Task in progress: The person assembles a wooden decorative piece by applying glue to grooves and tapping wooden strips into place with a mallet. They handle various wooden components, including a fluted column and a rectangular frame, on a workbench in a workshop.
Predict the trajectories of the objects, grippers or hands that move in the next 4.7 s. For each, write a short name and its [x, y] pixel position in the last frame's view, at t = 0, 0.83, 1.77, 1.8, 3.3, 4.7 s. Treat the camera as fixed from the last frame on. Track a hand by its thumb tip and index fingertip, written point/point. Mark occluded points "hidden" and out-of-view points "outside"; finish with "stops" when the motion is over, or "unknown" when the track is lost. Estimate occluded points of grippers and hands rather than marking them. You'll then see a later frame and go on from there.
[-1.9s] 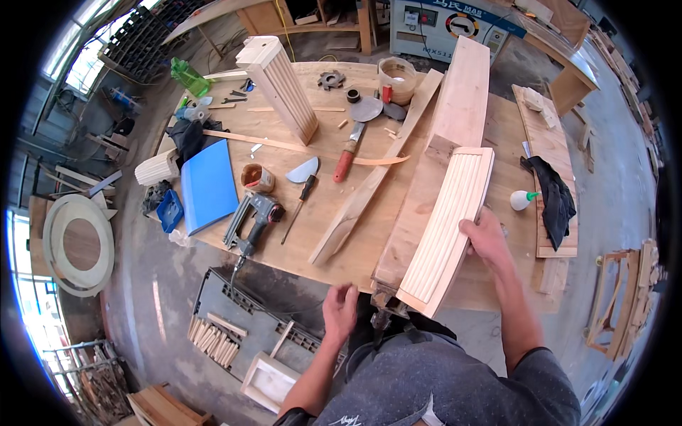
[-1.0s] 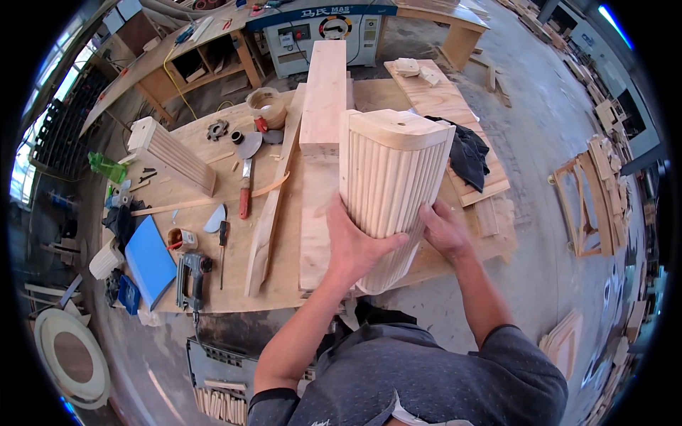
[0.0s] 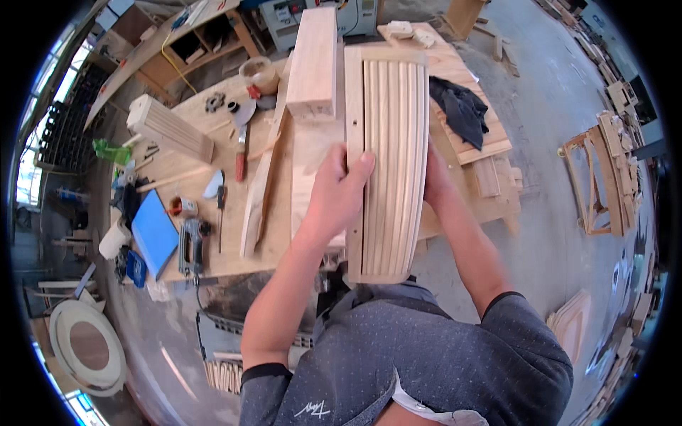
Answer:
fluted wooden column: [388, 165] [379, 148] [402, 37] [401, 37] [377, 42] [377, 42]
wooden mallet: hidden hidden [412, 183] [412, 183] [401, 174] [410, 182]
left hand: [366, 157]/[363, 160] [327, 128]/[347, 128] [355, 215]/[318, 180] [355, 216]/[318, 181] [343, 199]/[320, 183] [133, 250]/[135, 256]
right hand: [421, 129]/[395, 130] [413, 135]/[396, 120] [399, 43]/[402, 39] [398, 44]/[400, 39] [388, 180]/[398, 195] [274, 229]/[284, 232]

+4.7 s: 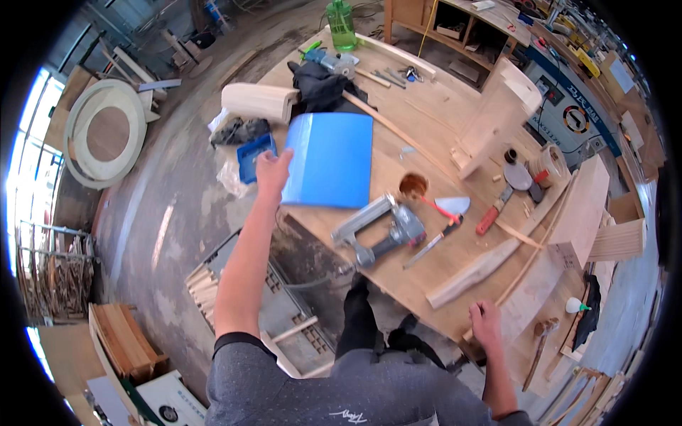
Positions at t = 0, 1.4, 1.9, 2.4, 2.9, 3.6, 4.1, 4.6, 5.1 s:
curved wooden panel: [259, 102] [268, 104] [551, 309] [532, 305] [532, 296] [521, 308] [515, 303] [510, 301] [509, 300]
left hand: [290, 151]/[278, 153] [255, 127]/[305, 97] [527, 310]/[540, 292] [525, 293]/[525, 276] [512, 298]/[527, 281] [512, 322]/[524, 304] [510, 324]/[518, 307] [513, 318]/[519, 300] [513, 316]/[519, 297]
right hand: [474, 305]/[474, 312] [484, 300]/[481, 301] [534, 347]/[541, 327] [520, 332]/[527, 328] [509, 339]/[519, 330] [589, 314]/[587, 312] [604, 256]/[614, 243] [599, 227]/[605, 211] [606, 232]/[611, 221]

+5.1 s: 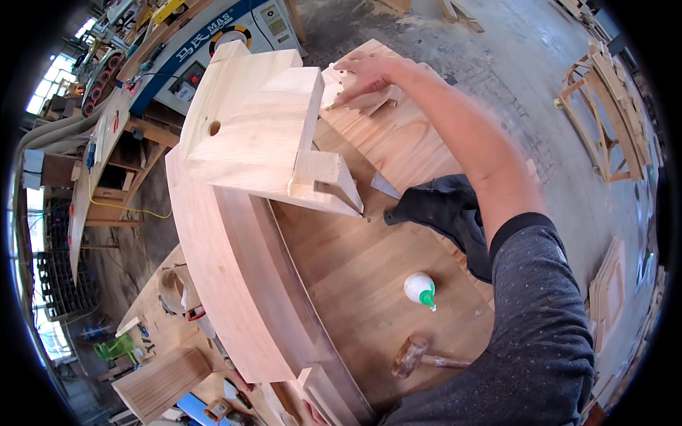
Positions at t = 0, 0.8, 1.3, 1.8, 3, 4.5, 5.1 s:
curved wooden panel: [325, 398] [331, 402] [330, 400] [334, 403] [339, 405] [330, 397] [333, 394]
notched wooden end block: hidden [427, 174] [444, 209] [472, 210] [303, 354] [292, 370] [295, 369]
notched wooden end block: [368, 94] [420, 180] [441, 225] [455, 221] [455, 221] [455, 221] [455, 202]
notched wooden end block: [337, 85] [390, 151] [413, 179] stops
left hand: [340, 410]/[326, 394] [351, 416]/[337, 400] [346, 406]/[334, 391] [347, 407]/[337, 393] [330, 385]/[305, 379] [301, 359]/[266, 351] [297, 355]/[278, 345]
right hand: [342, 105]/[337, 66] [391, 156]/[392, 126] [444, 201]/[441, 158] [485, 195]/[487, 164] [342, 351]/[333, 328] [322, 359]/[315, 350] [450, 226]/[476, 192]

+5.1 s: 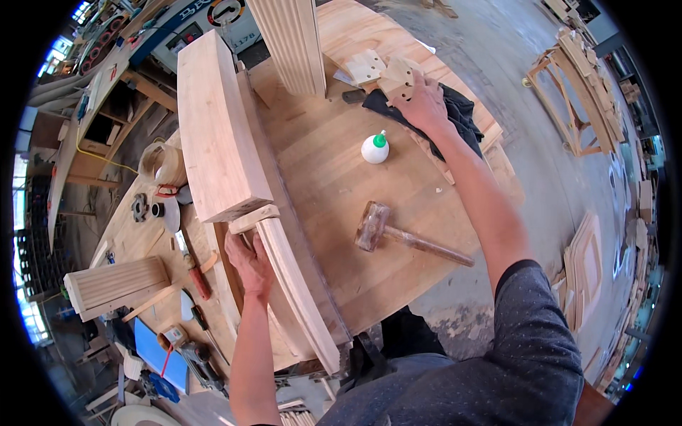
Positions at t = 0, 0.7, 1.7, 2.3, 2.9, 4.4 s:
curved wooden panel: [293, 293] [293, 290] [301, 281] [303, 289] [305, 289] [290, 282]
notched wooden end block: [397, 80] [421, 96] [321, 371] [326, 377] [318, 381] [316, 368]
left hand: [256, 238]/[238, 225] [257, 229]/[243, 223] [265, 221]/[244, 213] [250, 214]/[229, 208] [250, 212]/[232, 208] [256, 211]/[227, 202]
right hand: [395, 97]/[415, 75] [452, 102]/[443, 100] [358, 362]/[354, 359] [363, 364]/[359, 363] [356, 377]/[348, 376] [313, 372]/[338, 334]

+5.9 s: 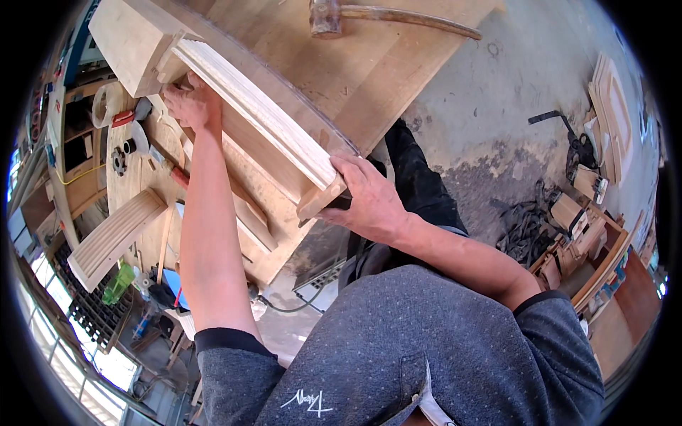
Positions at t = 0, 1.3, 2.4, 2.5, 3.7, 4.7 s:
left hand: [196, 72]/[172, 84] [200, 82]/[177, 91] [207, 79]/[189, 89] [207, 79]/[189, 89] [197, 70]/[182, 86] [195, 77]/[182, 93]
right hand: [323, 214]/[336, 159] [211, 97]/[234, 39] [193, 78]/[200, 35] [192, 79]/[200, 35] [353, 220]/[361, 204] [359, 209]/[360, 204]

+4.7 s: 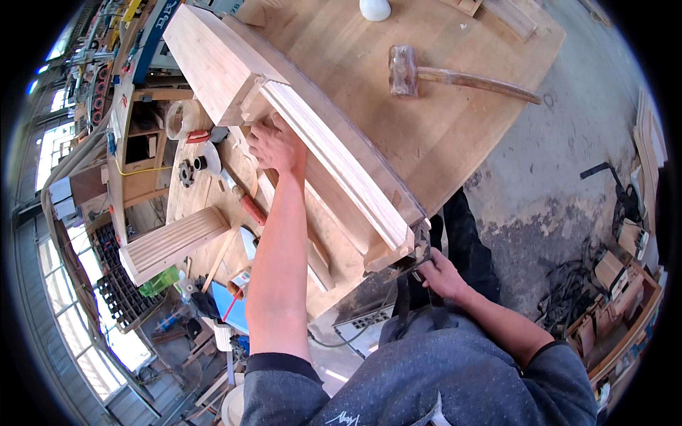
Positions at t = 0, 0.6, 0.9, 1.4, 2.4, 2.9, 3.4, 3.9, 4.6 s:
right hand: [417, 264]/[418, 258] [427, 252]/[413, 261] [409, 279]/[416, 256] [418, 257]/[413, 256] [407, 281]/[414, 246] [406, 275]/[410, 256] [402, 274]/[410, 252] [405, 270]/[407, 254] [409, 277]/[405, 269]

